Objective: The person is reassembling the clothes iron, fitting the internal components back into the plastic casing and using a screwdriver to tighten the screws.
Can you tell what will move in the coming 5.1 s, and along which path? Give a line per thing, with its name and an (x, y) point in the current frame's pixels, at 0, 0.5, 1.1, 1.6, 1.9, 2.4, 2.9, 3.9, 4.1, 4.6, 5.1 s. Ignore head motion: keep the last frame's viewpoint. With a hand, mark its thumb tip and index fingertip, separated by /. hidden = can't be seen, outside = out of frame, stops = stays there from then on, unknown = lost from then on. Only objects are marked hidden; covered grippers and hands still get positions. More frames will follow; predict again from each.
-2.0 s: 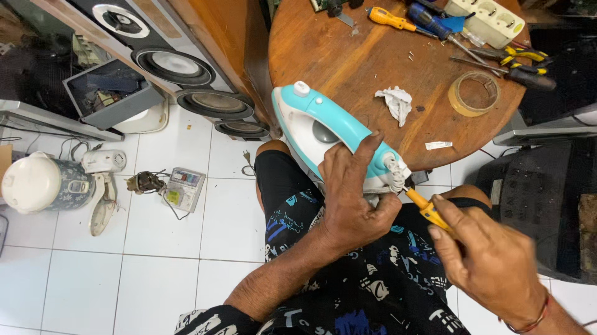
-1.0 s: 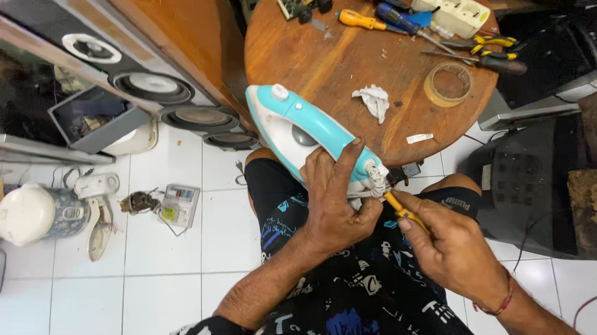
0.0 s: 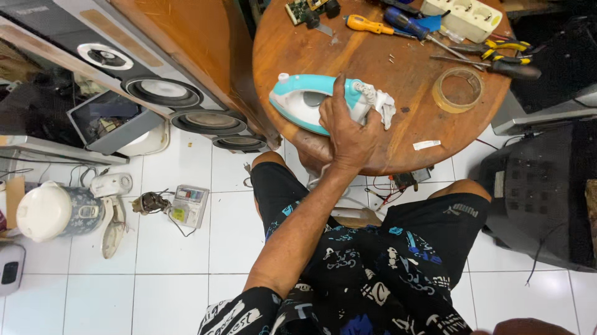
turquoise and white clothes iron: (319, 102) (323, 108) (328, 115) stops
yellow screwdriver with blue end cap: (393, 250) (369, 302) (398, 215) (386, 217) (369, 176) (368, 159) (407, 142) (401, 116) stops
round grey dial knob: (313, 98) (320, 104) (322, 102) (322, 107) (322, 109) hidden hidden (321, 75) stops
small silver screw: (391, 61) (391, 61) (391, 61) (391, 61) (391, 61) (391, 61) (391, 61) hidden hidden hidden (343, 201)
left hand: (371, 116)/(340, 80) (380, 122)/(352, 84) (311, 99)/(314, 62) (313, 117)/(316, 104) (314, 123)/(318, 105) (324, 112)/(332, 97) (341, 64)/(338, 63) (281, 192)/(257, 168) (293, 221)/(267, 197) (313, 174)/(311, 161) (342, 205)/(343, 195)

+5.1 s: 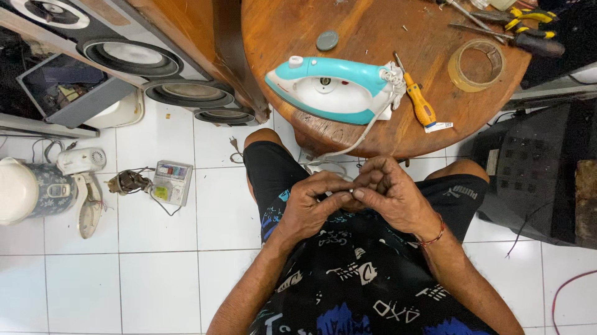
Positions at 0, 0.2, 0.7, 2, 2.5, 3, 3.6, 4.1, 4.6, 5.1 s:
yellow screwdriver with blue end cap: (416, 94) (416, 94) (416, 94) (416, 94) (425, 87) (366, 72) (340, 72) (343, 72) (345, 72) (335, 69)
small silver screw: (352, 191) (354, 194) (319, 93) (324, 86) (325, 84) hidden hidden hidden hidden hidden
left hand: (353, 197)/(355, 186) (354, 200)/(355, 190) (317, 103)/(316, 94) (323, 98)/(321, 91) (322, 99)/(319, 90) (324, 97)/(324, 89) stops
right hand: (359, 195)/(362, 175) (358, 200)/(362, 178) (419, 170)/(427, 152) (437, 143)/(448, 121) (439, 111)/(447, 95) (397, 78)/(393, 57) (363, 82)/(351, 55) (369, 80)/(357, 56) (372, 80)/(362, 56) (336, 83)/(357, 54)

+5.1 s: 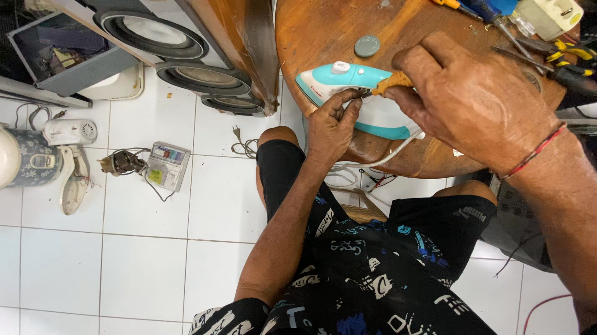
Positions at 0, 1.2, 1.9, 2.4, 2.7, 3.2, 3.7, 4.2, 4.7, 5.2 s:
yellow screwdriver with blue end cap: (392, 83) (393, 82) (395, 77) (393, 77) (394, 80) (392, 82) (393, 80) (395, 78) (398, 77) (402, 74)
right hand: (389, 97)/(418, 70) (393, 93)/(408, 53) (388, 94)/(404, 52) (385, 94)/(396, 45) (385, 93)/(386, 40) (384, 90)/(379, 36) (386, 91)/(385, 34) (380, 91)/(387, 38) (380, 93)/(389, 33) (393, 93)/(395, 30)

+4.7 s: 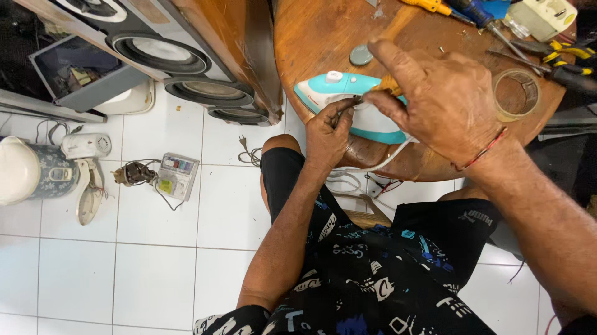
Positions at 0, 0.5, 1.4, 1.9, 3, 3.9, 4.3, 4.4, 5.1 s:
turquoise and white clothes iron: (362, 107) (362, 107) (362, 107) (362, 107) (362, 107) (362, 107) (362, 107) (362, 107) (375, 103)
yellow screwdriver with blue end cap: (386, 85) (390, 82) (378, 81) (383, 83) (385, 74) (380, 80) (385, 74) (389, 72) (471, 134)
left hand: (350, 114)/(355, 105) (351, 114)/(355, 103) (350, 114)/(352, 104) (362, 110)/(360, 105) (356, 112)/(356, 103) (346, 115)/(346, 103) (348, 117)/(345, 99) (346, 118)/(346, 101) (368, 79)/(370, 98)
right hand: (370, 100)/(375, 43) (382, 99)/(380, 41) (368, 95)/(374, 53) (367, 94)/(380, 63) (370, 97)/(372, 55) (363, 92)/(393, 74) (377, 93)/(376, 42) (373, 90)/(392, 67) (454, 134)/(455, 127)

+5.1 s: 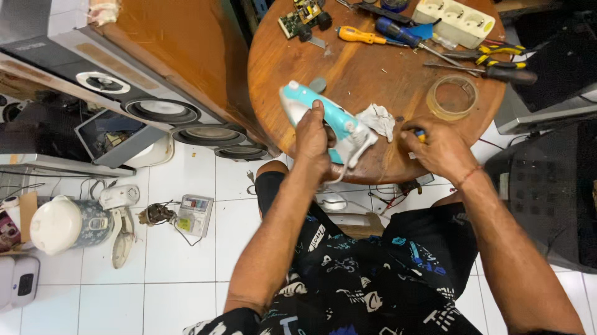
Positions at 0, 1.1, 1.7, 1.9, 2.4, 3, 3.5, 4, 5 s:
turquoise and white clothes iron: (326, 123) (320, 111) (328, 124) (322, 126) (318, 128) (317, 127) (319, 127) stops
yellow screwdriver with blue end cap: (419, 136) (398, 92) (358, 124) (355, 123) (353, 127) (353, 122) (355, 123) (354, 122) (343, 96)
left hand: (319, 105)/(326, 120) (326, 98)/(312, 114) (336, 102)/(331, 120) (338, 102)/(309, 116) (337, 104)/(314, 123) (338, 103)/(312, 119) (338, 104)/(312, 120) (340, 105)/(336, 112) (339, 104)/(337, 116)
right hand: (403, 138)/(405, 133) (385, 93)/(383, 87) (350, 125)/(348, 121) (350, 124)/(345, 120) (348, 126)/(343, 121) (345, 123)/(343, 117) (344, 123)/(347, 119) (344, 123)/(347, 120) (343, 90)/(347, 75)

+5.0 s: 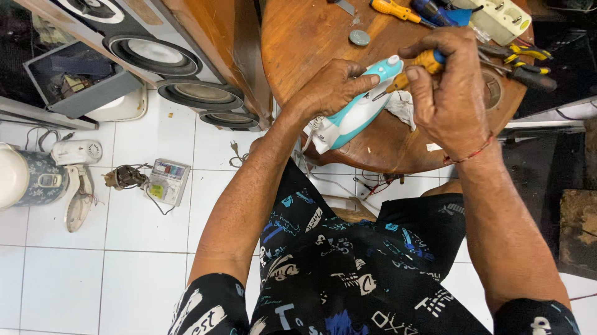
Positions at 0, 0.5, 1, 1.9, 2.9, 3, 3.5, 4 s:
yellow screwdriver with blue end cap: (410, 73) (405, 73) (403, 75) (400, 67) (403, 62) (400, 58) (406, 61) (404, 55)
left hand: (377, 82)/(368, 95) (378, 81)/(368, 97) (377, 81)/(366, 91) (379, 80)/(356, 98) stops
right hand: (414, 66)/(423, 49) (409, 69)/(411, 55) (405, 74)/(406, 59) (388, 79)/(392, 25) (387, 71)/(398, 13) (390, 69)/(398, 12) (386, 72)/(402, 17) (386, 71)/(405, 8)

